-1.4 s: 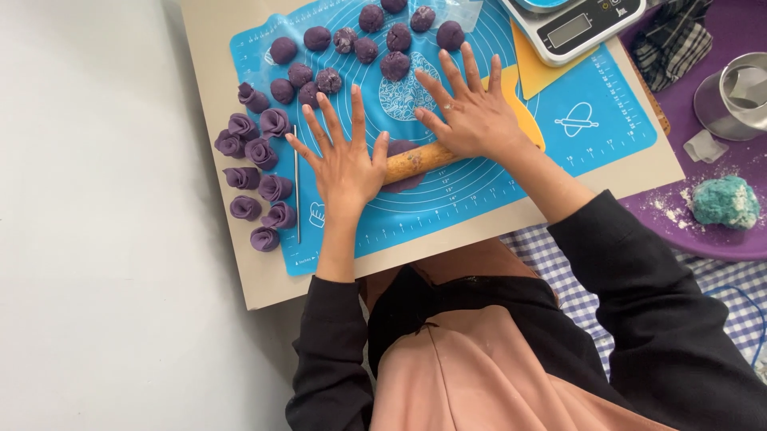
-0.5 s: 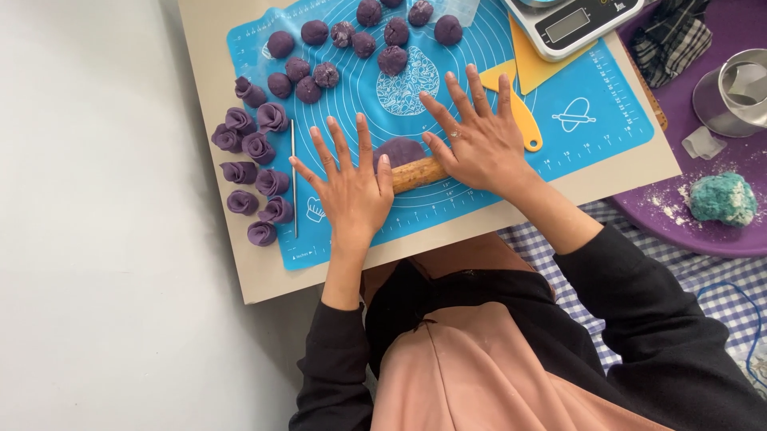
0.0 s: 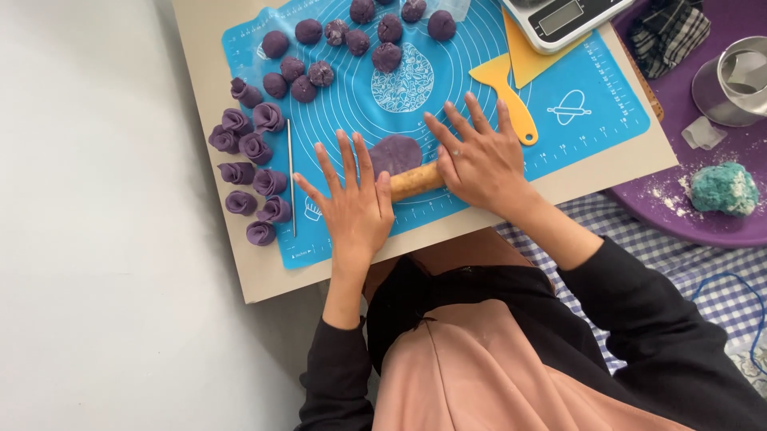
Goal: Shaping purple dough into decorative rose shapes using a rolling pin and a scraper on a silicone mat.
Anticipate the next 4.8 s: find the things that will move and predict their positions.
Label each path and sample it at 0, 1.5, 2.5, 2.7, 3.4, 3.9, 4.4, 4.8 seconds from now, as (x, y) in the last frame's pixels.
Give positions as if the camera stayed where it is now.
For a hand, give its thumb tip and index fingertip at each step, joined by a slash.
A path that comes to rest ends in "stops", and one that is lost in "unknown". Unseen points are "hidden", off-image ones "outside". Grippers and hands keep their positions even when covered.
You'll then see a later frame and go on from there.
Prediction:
wooden rolling pin: (424, 178) (430, 142) (438, 173) (436, 184) (396, 161) (393, 155) (418, 162) (444, 168)
left hand: (384, 175)/(360, 135) (391, 98)/(372, 62) (395, 160)/(375, 120) (398, 186)/(374, 146) (386, 211)/(365, 183) (393, 197)/(371, 168) (416, 201)/(392, 175) (441, 222)/(417, 187)
right hand: (443, 147)/(423, 116) (418, 102)/(417, 55) (421, 156)/(424, 113) (425, 181)/(425, 135) (409, 113)/(399, 70) (328, 84)/(310, 47) (369, 104)/(361, 62) (417, 123)/(406, 78)

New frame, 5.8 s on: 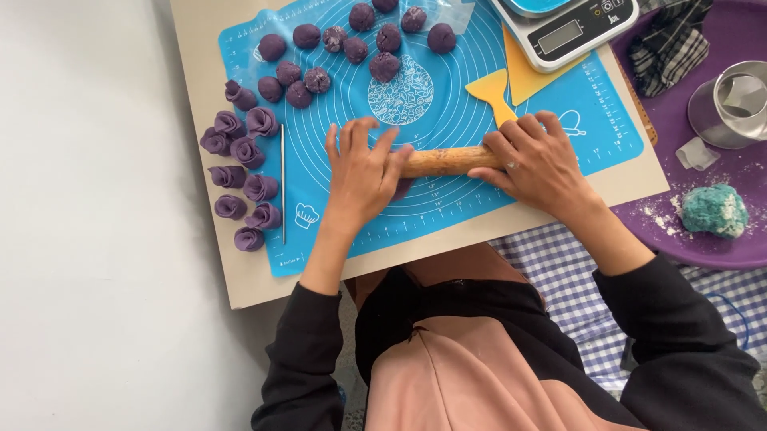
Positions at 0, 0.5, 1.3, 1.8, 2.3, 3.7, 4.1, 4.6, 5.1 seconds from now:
wooden rolling pin: (446, 160) (444, 139) (442, 119) (448, 130) (428, 115) (429, 125) (436, 130) (446, 145) (454, 162)
left hand: (411, 152)/(398, 133) (399, 107)/(398, 66) (409, 66)/(394, 21) (393, 93)/(374, 51) (386, 92)/(362, 52) (390, 141)/(374, 98) (377, 83)/(351, 46) (400, 120)/(375, 80) (416, 141)/(396, 97)
right hand: (470, 171)/(492, 142) (479, 101)/(483, 69) (466, 87)/(478, 57) (450, 144)/(441, 115) (431, 114)/(415, 70) (427, 57)/(428, 43) (426, 91)/(416, 51) (435, 116)/(421, 76) (449, 140)/(438, 96)

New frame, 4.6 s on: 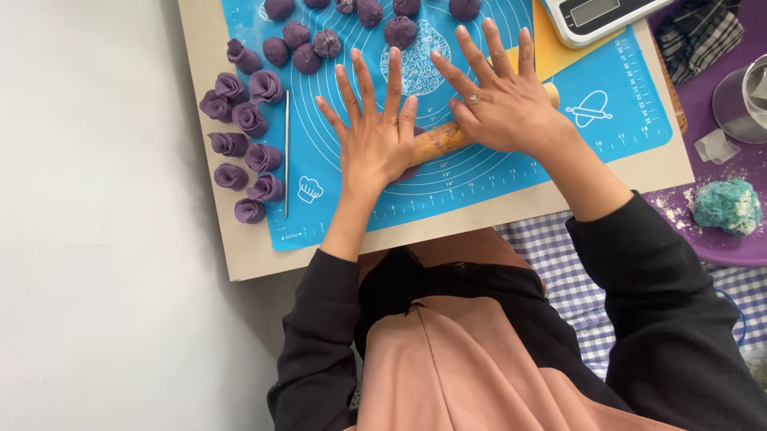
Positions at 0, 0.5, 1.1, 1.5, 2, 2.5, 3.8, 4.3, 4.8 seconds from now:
wooden rolling pin: (461, 134) (470, 152) (471, 182) (395, 140) (414, 141) (440, 160) (419, 114) (405, 90) (389, 82)
left hand: (414, 103)/(391, 58) (430, 127)/(413, 79) (432, 205)/(426, 178) (391, 171)/(373, 135) (402, 161)/(392, 158) (422, 186)/(413, 182) (390, 105)/(369, 64) (363, 75)/(340, 30) (321, 32)/outside
right hand: (454, 101)/(441, 56) (468, 129)/(458, 80) (459, 116)/(452, 66) (332, 37)/outside (360, 71)/(348, 28) (405, 106)/(395, 57) (409, 60)/(393, 24) (394, 30)/(395, 18) unknown

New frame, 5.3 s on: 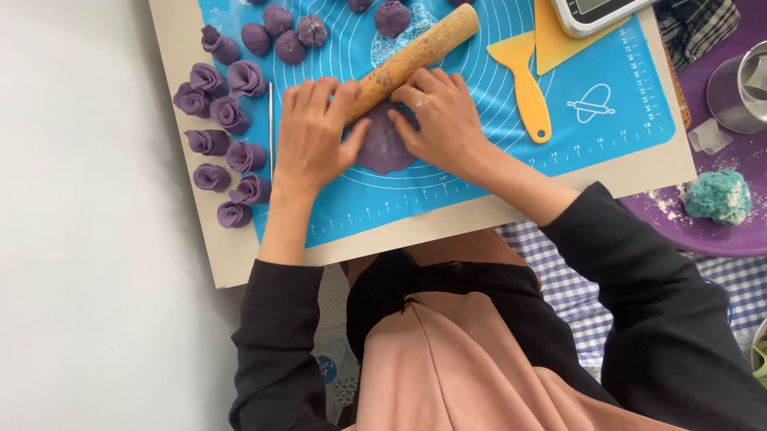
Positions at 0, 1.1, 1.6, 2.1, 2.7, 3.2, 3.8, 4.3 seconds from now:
wooden rolling pin: (389, 78) (388, 78) (427, 114) (473, 129) (490, 137) (486, 161) (486, 210) (476, 179)
flat purple dough disc: (388, 139) (410, 158) stops
left hand: (363, 119)/(352, 81) (348, 131)/(349, 105) (384, 143)/(391, 99) (426, 151)/(433, 114) (448, 76)/(437, 26) (450, 121)/(440, 70) (454, 209)/(434, 165) (420, 219)/(422, 185)
right hand: (396, 109)/(398, 96) (435, 115)/(414, 98) (456, 80)/(455, 42) (513, 145)/(499, 106) (528, 95)/(517, 47) (510, 78)/(499, 31) (513, 161)/(514, 117) (516, 143)/(510, 106)

